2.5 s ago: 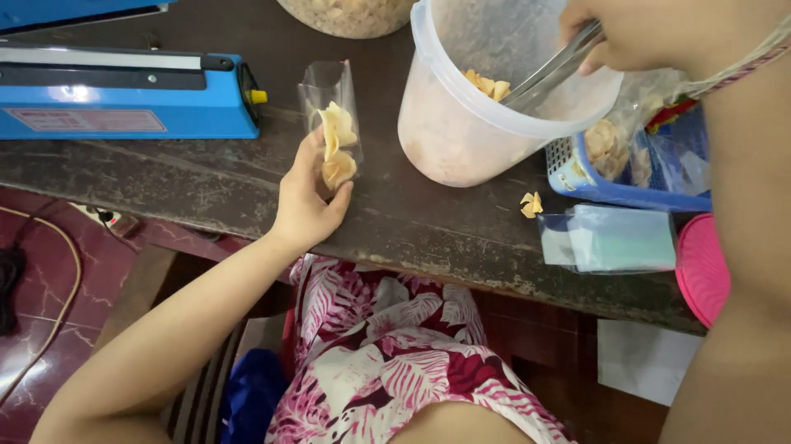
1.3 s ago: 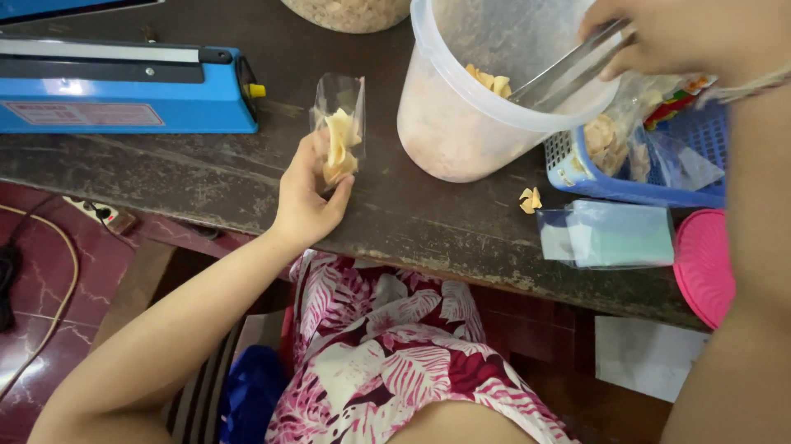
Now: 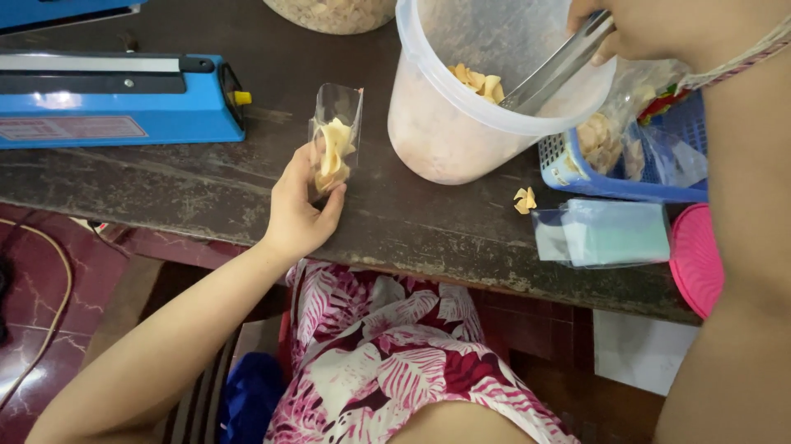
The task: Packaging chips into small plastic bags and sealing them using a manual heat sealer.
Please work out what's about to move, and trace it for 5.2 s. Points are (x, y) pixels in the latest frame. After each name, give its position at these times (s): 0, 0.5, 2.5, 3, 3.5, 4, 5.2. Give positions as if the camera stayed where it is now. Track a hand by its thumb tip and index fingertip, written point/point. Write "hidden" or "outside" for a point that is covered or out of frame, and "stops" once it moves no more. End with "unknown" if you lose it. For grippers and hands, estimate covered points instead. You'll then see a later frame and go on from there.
small clear bag of chips: (335, 142) (347, 149) (357, 125) (369, 135) (370, 135) (371, 138) (340, 121)
metal tongs: (556, 67) (550, 69) hidden outside outside (417, 55) (537, 72)
left hand: (336, 184)/(329, 143) (340, 188)/(338, 149) (353, 159)/(347, 117) (354, 163)/(358, 123) (355, 166)/(361, 126) (357, 166)/(360, 121) (350, 157)/(343, 127)

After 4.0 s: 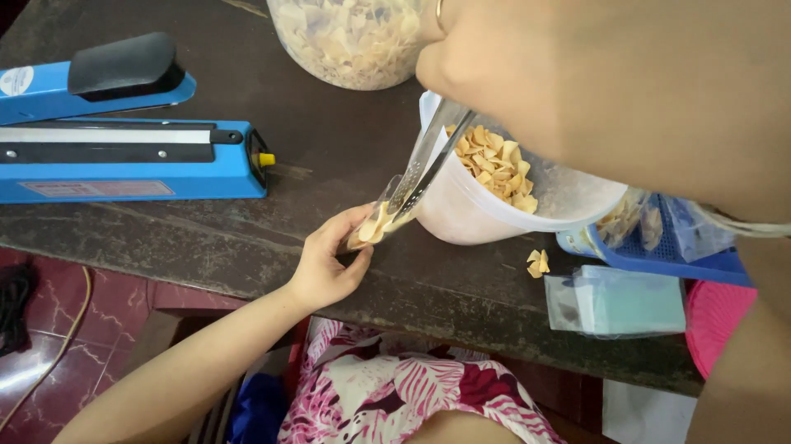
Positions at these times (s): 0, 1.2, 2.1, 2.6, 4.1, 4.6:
small clear bag of chips: (382, 218) (352, 205) (402, 283) (391, 275) (433, 97) (368, 210)
metal tongs: (430, 160) (549, 160) (595, 148) stops
left hand: (367, 243)/(372, 204) (360, 238)/(355, 210) (400, 284)/(397, 236) (386, 253)/(382, 250) (499, 96)/(474, 64) (367, 226)/(347, 221)
right hand: (598, 52)/(545, 67) (574, 190)/(564, 112) (408, 258)/(391, 217) (406, 241)/(397, 228) (409, 280)/(397, 245) (426, 264)/(428, 206)

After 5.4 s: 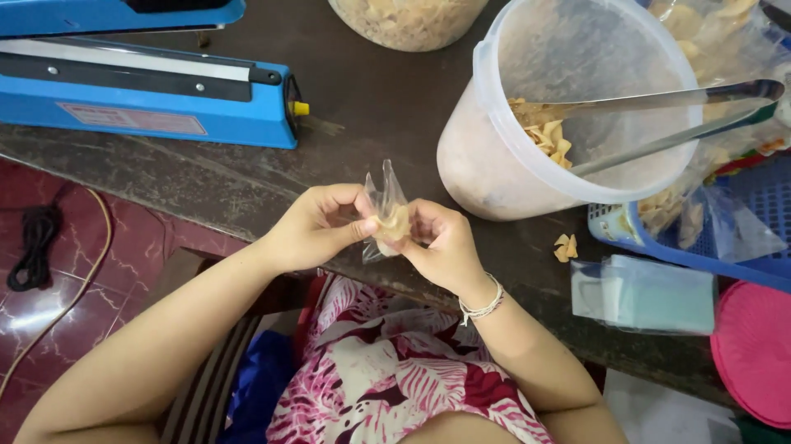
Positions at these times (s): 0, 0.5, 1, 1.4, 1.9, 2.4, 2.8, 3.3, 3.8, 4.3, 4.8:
small clear bag of chips: (388, 220) (385, 231) (382, 238) (391, 204) (389, 228) (390, 236) (368, 235) (234, 191) (187, 150) (159, 122) (144, 116)
blue heat sealer: (142, 76) (142, 76) (142, 76) (142, 76) (142, 76) (142, 76) (142, 76) (142, 76) (142, 76) (142, 76) (129, 64)
left hand: (389, 224)/(378, 225) (394, 234)/(387, 224) (379, 211)/(366, 209) (407, 251)/(386, 188) (385, 212)/(386, 201) (362, 190)/(380, 197) (365, 197)/(358, 193) (212, 131)/(211, 131) (183, 144)/(167, 114) (147, 115)/(115, 108) (130, 102)/(93, 106)
right hand: (382, 236)/(392, 227) (395, 219)/(395, 211) (393, 221)/(395, 215) (397, 213)/(390, 196) (401, 209)/(400, 194) (404, 200)/(409, 212) (386, 190)/(388, 204) (257, 134)/(261, 148) (199, 89)/(219, 89) (189, 27)/(216, 30) outside

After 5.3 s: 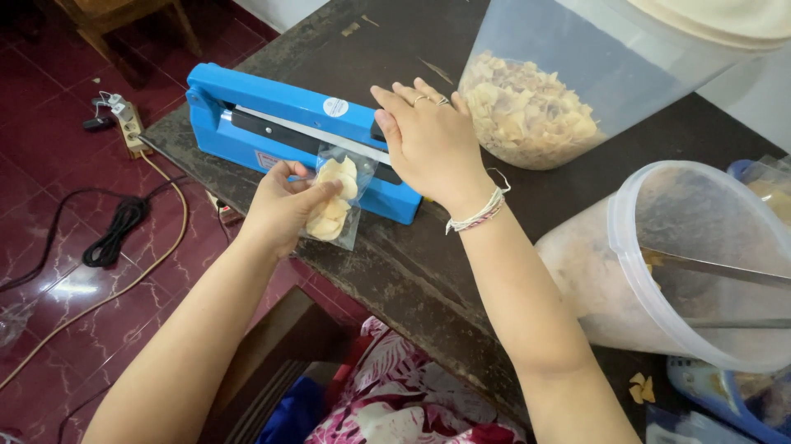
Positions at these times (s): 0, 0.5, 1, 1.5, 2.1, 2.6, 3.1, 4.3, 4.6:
right hand: (382, 113)/(374, 90) (384, 120)/(376, 104) (384, 129)/(376, 111) (384, 130)/(377, 111) (385, 131)/(378, 112) (386, 133)/(380, 110) (386, 135)/(380, 113) (514, 85)/(476, 62) (428, 126)/(427, 127)

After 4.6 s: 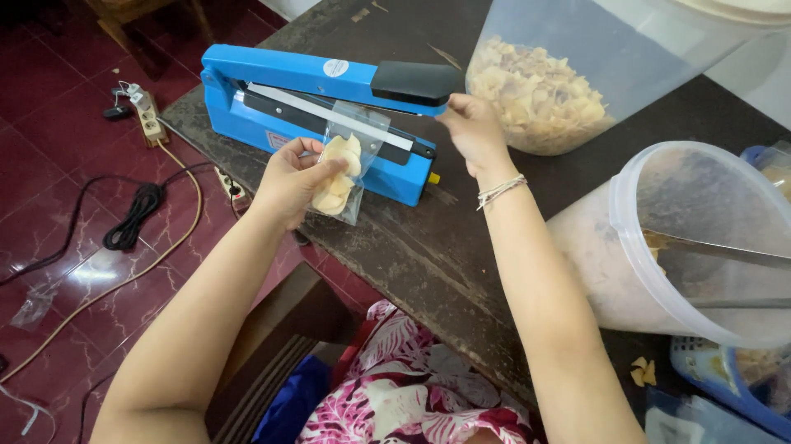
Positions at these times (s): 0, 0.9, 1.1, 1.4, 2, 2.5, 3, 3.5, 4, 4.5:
small clear bag of chips: (342, 168) (345, 167) (345, 167) (344, 166) (389, 198) (431, 228) (439, 236) (435, 241) (468, 285) outside
left hand: (345, 161)/(326, 153) (345, 160)/(328, 153) (346, 160)/(329, 153) (344, 158)/(329, 151) (396, 207)/(378, 182) (431, 251)/(417, 221) (442, 256)/(428, 227) (439, 263)/(427, 229) (463, 317)/(460, 265) (538, 335)/(539, 320)
right hand: (435, 103)/(434, 104) (382, 122)/(380, 91) (396, 116)/(388, 89) (419, 109)/(433, 100) (447, 126)/(455, 125) (494, 221)/(490, 221) (490, 229)/(492, 224) (494, 227)/(487, 215) (528, 292)/(527, 296) outside

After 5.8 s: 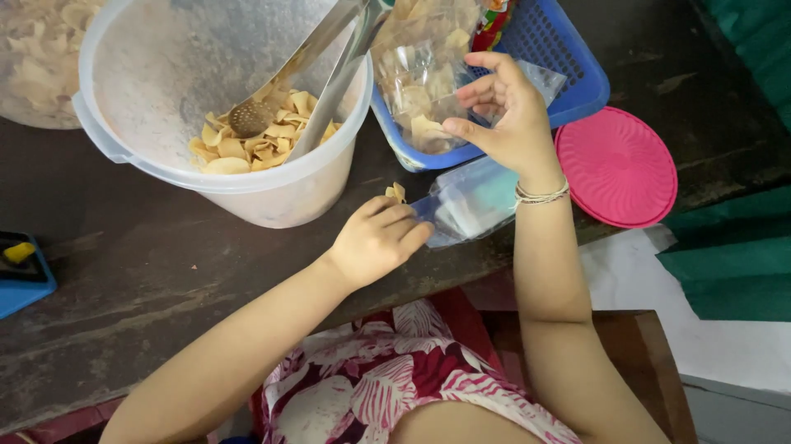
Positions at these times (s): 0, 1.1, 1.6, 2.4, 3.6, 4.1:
empty clear plastic bag: (447, 215) (420, 235) (338, 242) (221, 313) (175, 356) (171, 346)
left hand: (417, 213)/(421, 229) (396, 224)/(389, 238) (297, 254)/(298, 255) (185, 312)/(179, 312) (171, 327)/(170, 305) (174, 316)/(156, 315)
right hand: (442, 123)/(467, 64) (448, 119)/(467, 64) (463, 222)/(446, 167) (253, 299)/(246, 274) (200, 312)/(193, 288) (197, 306)/(200, 281)

